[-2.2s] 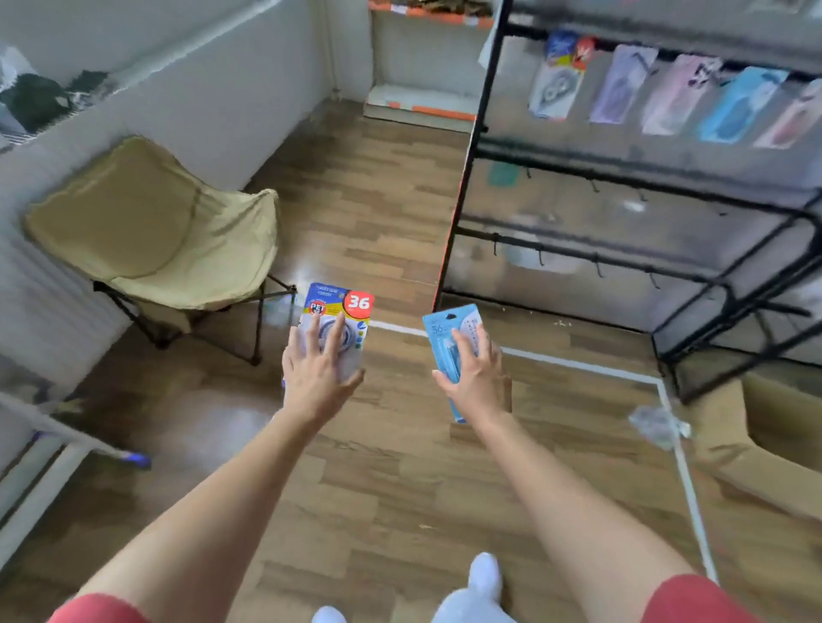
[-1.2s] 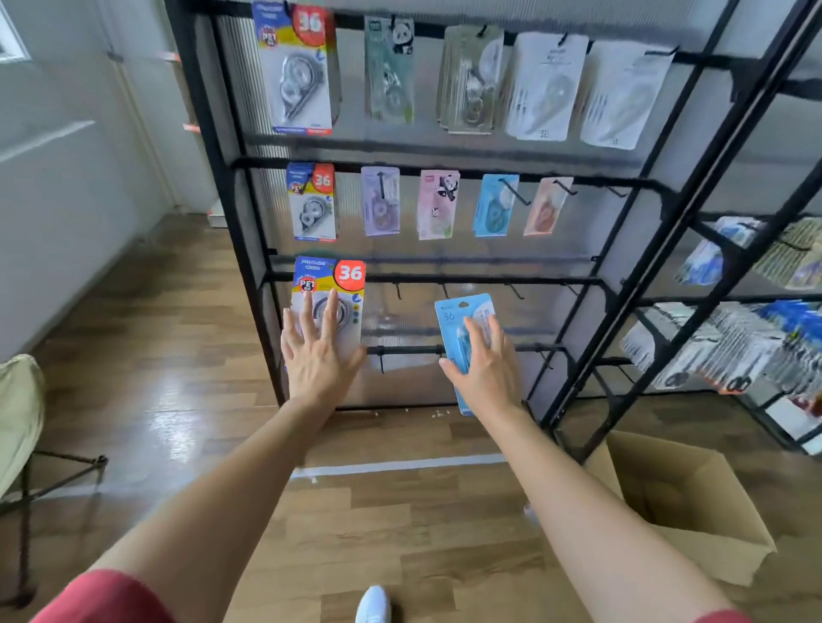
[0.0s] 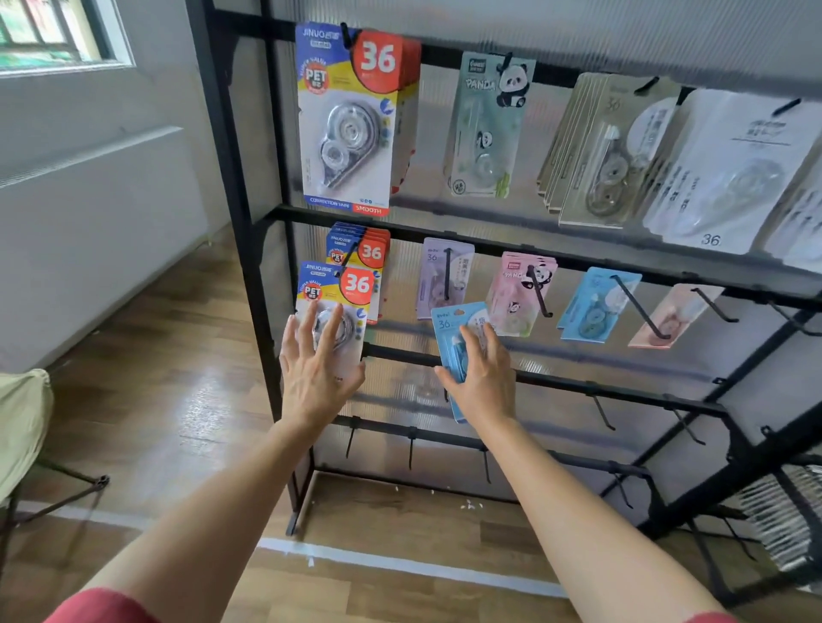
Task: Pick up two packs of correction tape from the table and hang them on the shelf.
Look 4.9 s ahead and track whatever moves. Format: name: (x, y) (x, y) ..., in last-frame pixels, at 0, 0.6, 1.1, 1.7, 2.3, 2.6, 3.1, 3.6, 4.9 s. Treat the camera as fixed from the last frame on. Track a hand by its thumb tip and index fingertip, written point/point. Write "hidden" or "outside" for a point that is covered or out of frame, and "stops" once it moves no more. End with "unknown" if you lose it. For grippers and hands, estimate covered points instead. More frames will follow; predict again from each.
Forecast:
blue, red and white 36 correction tape pack: (333, 319) (342, 300) (354, 272) (351, 286) stops
light blue correction tape pack: (462, 349) (464, 349) (491, 326) (540, 401) (673, 393) (670, 372) (633, 335) (613, 311) (617, 322)
left hand: (363, 364)/(337, 305) (368, 343)/(346, 279) (383, 317)/(360, 255) (440, 363)/(426, 301) (538, 361)/(526, 295) (574, 323)/(564, 264) (577, 303)/(576, 256) (569, 300)/(565, 256) (479, 556)/(491, 484)
right hand: (437, 363)/(464, 324) (439, 363)/(465, 327) (464, 349)/(491, 314) (506, 418)/(541, 387) (627, 395)/(666, 375) (626, 387)/(661, 356) (586, 360)/(627, 321) (578, 336)/(611, 290) (598, 614)/(620, 544)

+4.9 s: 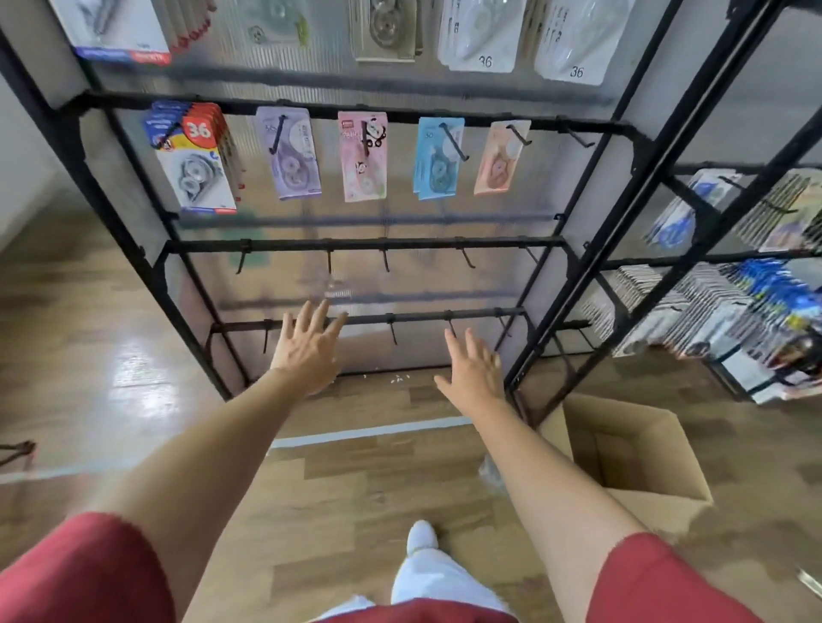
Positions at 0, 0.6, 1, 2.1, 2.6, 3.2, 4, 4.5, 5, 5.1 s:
left hand: (341, 355)/(344, 303) (262, 593)/(225, 526) outside unknown
right hand: (436, 373)/(450, 325) (385, 535)/(377, 468) outside unknown

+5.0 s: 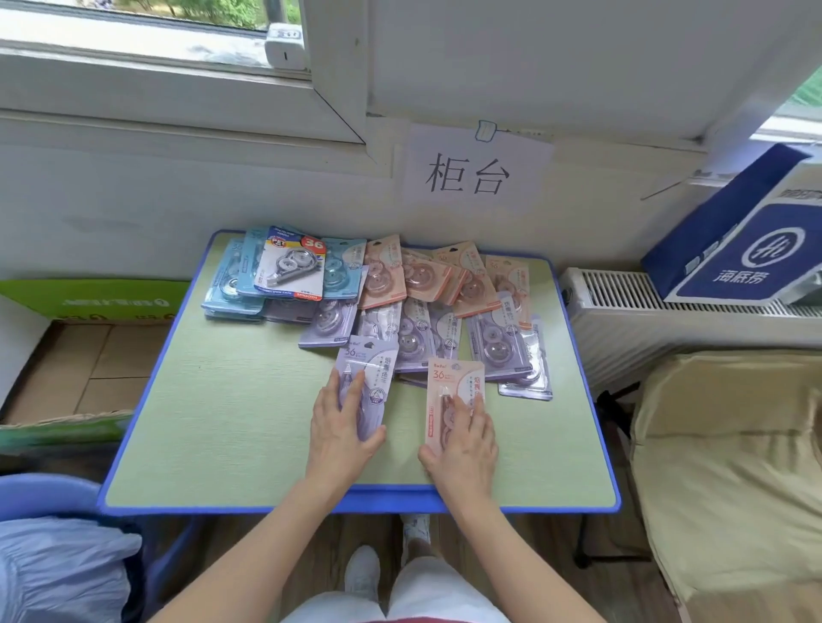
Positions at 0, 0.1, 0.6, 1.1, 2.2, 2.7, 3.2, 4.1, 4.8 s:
purple correction tape pack: (365, 383) (363, 392) (392, 478) outside hidden hidden hidden hidden hidden
peach pink correction tape pack: (455, 405) (458, 414) (501, 514) outside hidden hidden hidden hidden hidden
left hand: (383, 426)/(356, 371) (380, 437)/(357, 384) (403, 548)/(397, 481) outside unknown
right hand: (423, 440)/(461, 390) (427, 448)/(465, 398) (457, 588)/(501, 523) outside unknown

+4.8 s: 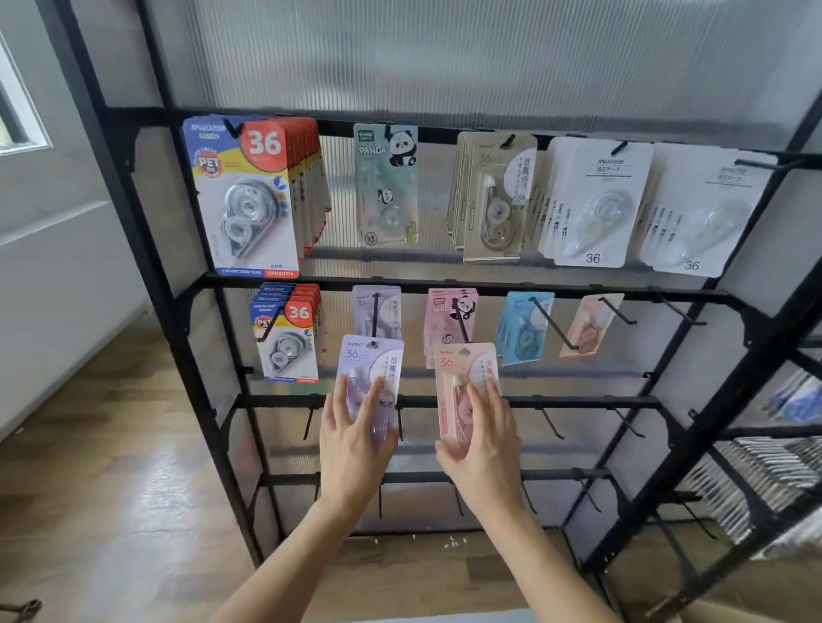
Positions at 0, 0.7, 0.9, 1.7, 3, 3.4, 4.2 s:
purple correction tape pack: (369, 385) (374, 326) (376, 321) (380, 328) stops
peach pink correction tape pack: (466, 393) (468, 362) (467, 361) (566, 418) (634, 358) (606, 331) (599, 332)
left hand: (394, 435)/(379, 378) (394, 359)/(379, 311) (397, 352)/(381, 307) (493, 398)/(477, 337) (592, 327)/(577, 284) (589, 326)/(576, 284) (590, 339)/(577, 294)
right hand: (437, 445)/(469, 384) (444, 406)/(474, 348) (443, 408)/(471, 348) (520, 464)/(569, 405) (608, 393)/(634, 347) (582, 374)/(603, 326) (609, 376)/(624, 330)

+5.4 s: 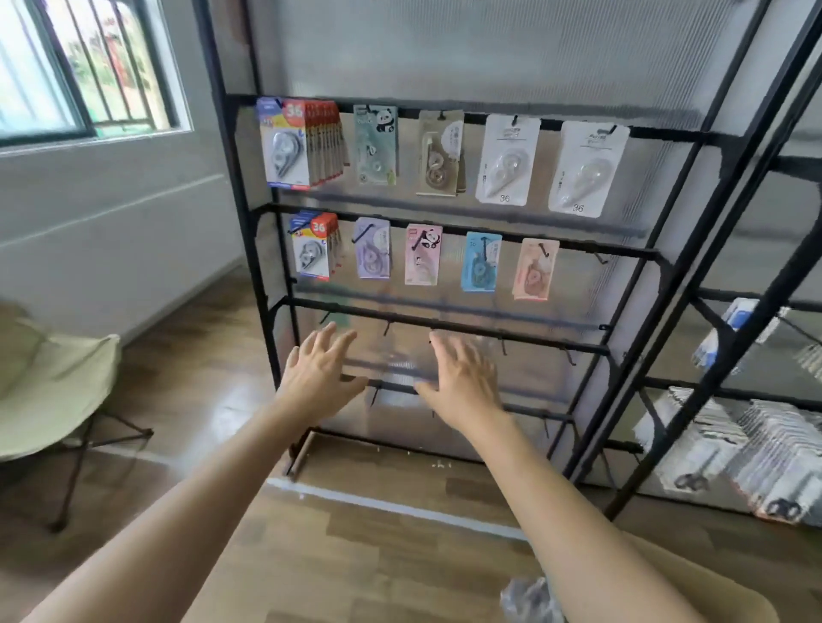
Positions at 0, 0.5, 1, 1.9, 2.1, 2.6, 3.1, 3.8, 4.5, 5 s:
left hand: (368, 371)/(354, 322) (63, 547)/(29, 475) outside unknown
right hand: (415, 377)/(434, 328) (159, 520)/(178, 433) outside outside outside outside outside outside outside outside

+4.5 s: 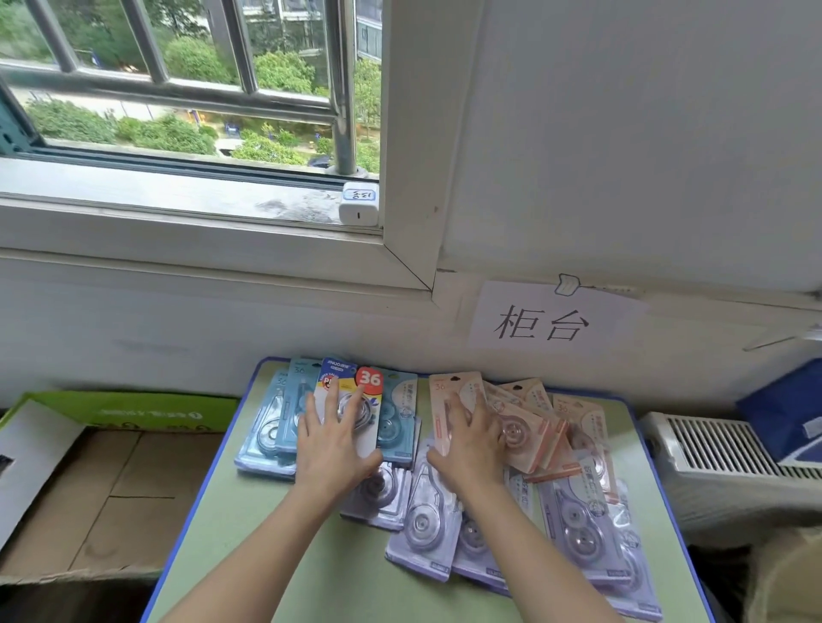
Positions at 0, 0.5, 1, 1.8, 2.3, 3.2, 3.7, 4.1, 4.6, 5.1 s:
blue, red and white 36 correction tape pack: (348, 406) (365, 438) outside outside hidden hidden hidden hidden hidden hidden
peach pink correction tape pack: (459, 414) (484, 472) outside hidden hidden hidden hidden hidden hidden hidden
left hand: (381, 442)/(359, 378) (400, 498)/(376, 420) outside unknown
right hand: (429, 444)/(454, 388) (447, 511)/(485, 448) outside unknown

